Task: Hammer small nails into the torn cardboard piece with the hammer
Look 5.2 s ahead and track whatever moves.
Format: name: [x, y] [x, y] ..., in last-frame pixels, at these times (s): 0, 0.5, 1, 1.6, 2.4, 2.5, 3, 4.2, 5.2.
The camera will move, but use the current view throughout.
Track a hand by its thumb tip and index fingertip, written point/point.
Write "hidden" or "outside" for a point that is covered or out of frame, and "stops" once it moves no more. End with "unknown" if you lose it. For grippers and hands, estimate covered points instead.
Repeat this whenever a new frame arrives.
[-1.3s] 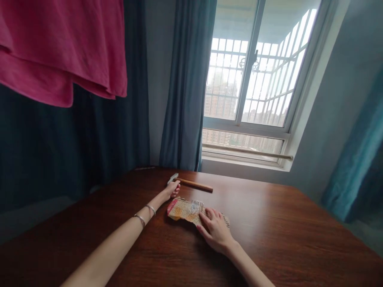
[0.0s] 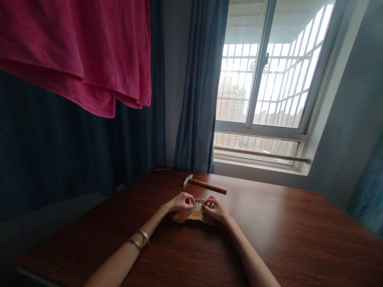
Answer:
left hand: [193, 207]/[194, 207] [194, 205]/[194, 207] [194, 195]/[191, 200] [193, 194]/[191, 201] [195, 205]/[195, 206] [195, 205]/[195, 206] [195, 198]/[194, 202] [197, 206]/[196, 207] [197, 197]/[194, 203]
right hand: [206, 206]/[204, 207] [205, 205]/[205, 210] [208, 199]/[210, 207] [211, 197]/[211, 205] [203, 207]/[202, 208] [203, 206]/[202, 208] [209, 197]/[209, 203] [203, 207]/[202, 209] [203, 206]/[202, 205]

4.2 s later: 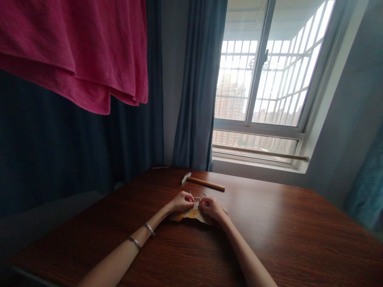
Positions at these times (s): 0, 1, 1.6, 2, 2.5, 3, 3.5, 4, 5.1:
torn printed cardboard piece: [195, 212] [195, 212] [195, 212] [195, 212] [195, 212] [197, 213] [198, 215] [199, 215] [200, 228]
left hand: [195, 204]/[194, 205] [195, 194]/[192, 201] [196, 204]/[195, 204] [194, 193]/[193, 195] [192, 190]/[193, 193] [189, 192]/[188, 196] [190, 200]/[189, 203] [195, 202]/[191, 204] [195, 218]/[194, 215]
right hand: [201, 205]/[200, 206] [200, 203]/[199, 203] [200, 203]/[199, 206] [202, 197]/[202, 203] [203, 202]/[200, 201] [207, 204]/[209, 200] [207, 211]/[209, 207] unknown

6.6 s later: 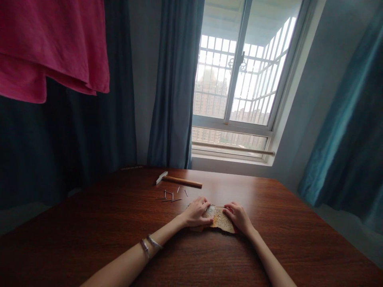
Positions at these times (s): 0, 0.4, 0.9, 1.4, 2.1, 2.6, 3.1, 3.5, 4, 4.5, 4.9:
torn printed cardboard piece: [215, 218] [215, 218] [216, 217] [215, 218] [213, 217] [213, 217] [212, 217] [211, 215] [212, 209] stops
small steel nail: [186, 193] [186, 193] [186, 193] [186, 193] hidden hidden hidden hidden [206, 192] [207, 196] [207, 197]
left hand: [212, 223]/[212, 207] [210, 232]/[212, 206] [211, 229]/[213, 206] [211, 226]/[212, 206] [187, 193]/[185, 196] [186, 197]/[185, 193] [188, 196]/[188, 193] [190, 194]/[190, 196] [205, 196]/[205, 198] stops
right hand: [225, 209]/[224, 208] [226, 209]/[225, 208] [229, 208]/[229, 206] [229, 207]/[228, 208] [234, 205]/[231, 202] [235, 206]/[231, 203] [226, 220]/[226, 206] [224, 227]/[223, 207] [221, 218]/[222, 202] stops

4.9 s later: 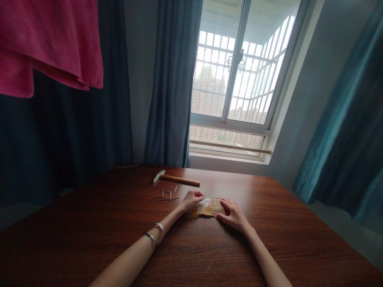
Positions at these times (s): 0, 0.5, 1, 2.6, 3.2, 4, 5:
wooden-handled hammer: [177, 179] [177, 179] [177, 179] [215, 174] [218, 187] [222, 207] [229, 212]
right hand: [219, 216]/[220, 201] [219, 216]/[219, 201] [207, 184]/[205, 182] [217, 186]/[215, 192] unknown

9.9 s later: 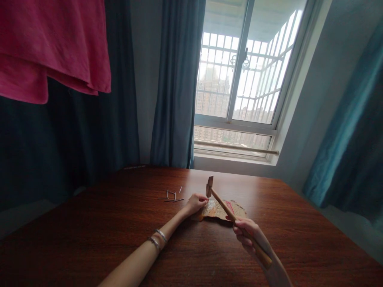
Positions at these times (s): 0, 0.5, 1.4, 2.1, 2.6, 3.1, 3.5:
wooden-handled hammer: [232, 217] [233, 216] [234, 215] [256, 217] [254, 220] stops
left hand: [207, 201]/[209, 203] [207, 201]/[209, 203] [207, 202]/[209, 203] [204, 200]/[208, 199] [199, 196]/[202, 196] [200, 197]/[203, 199] [191, 189]/[192, 189]
right hand: [236, 221]/[228, 217] [236, 221]/[228, 216] [237, 219]/[231, 217] [253, 221]/[253, 224] [252, 223]/[250, 222] [254, 227]/[252, 227] [252, 227]/[253, 226]

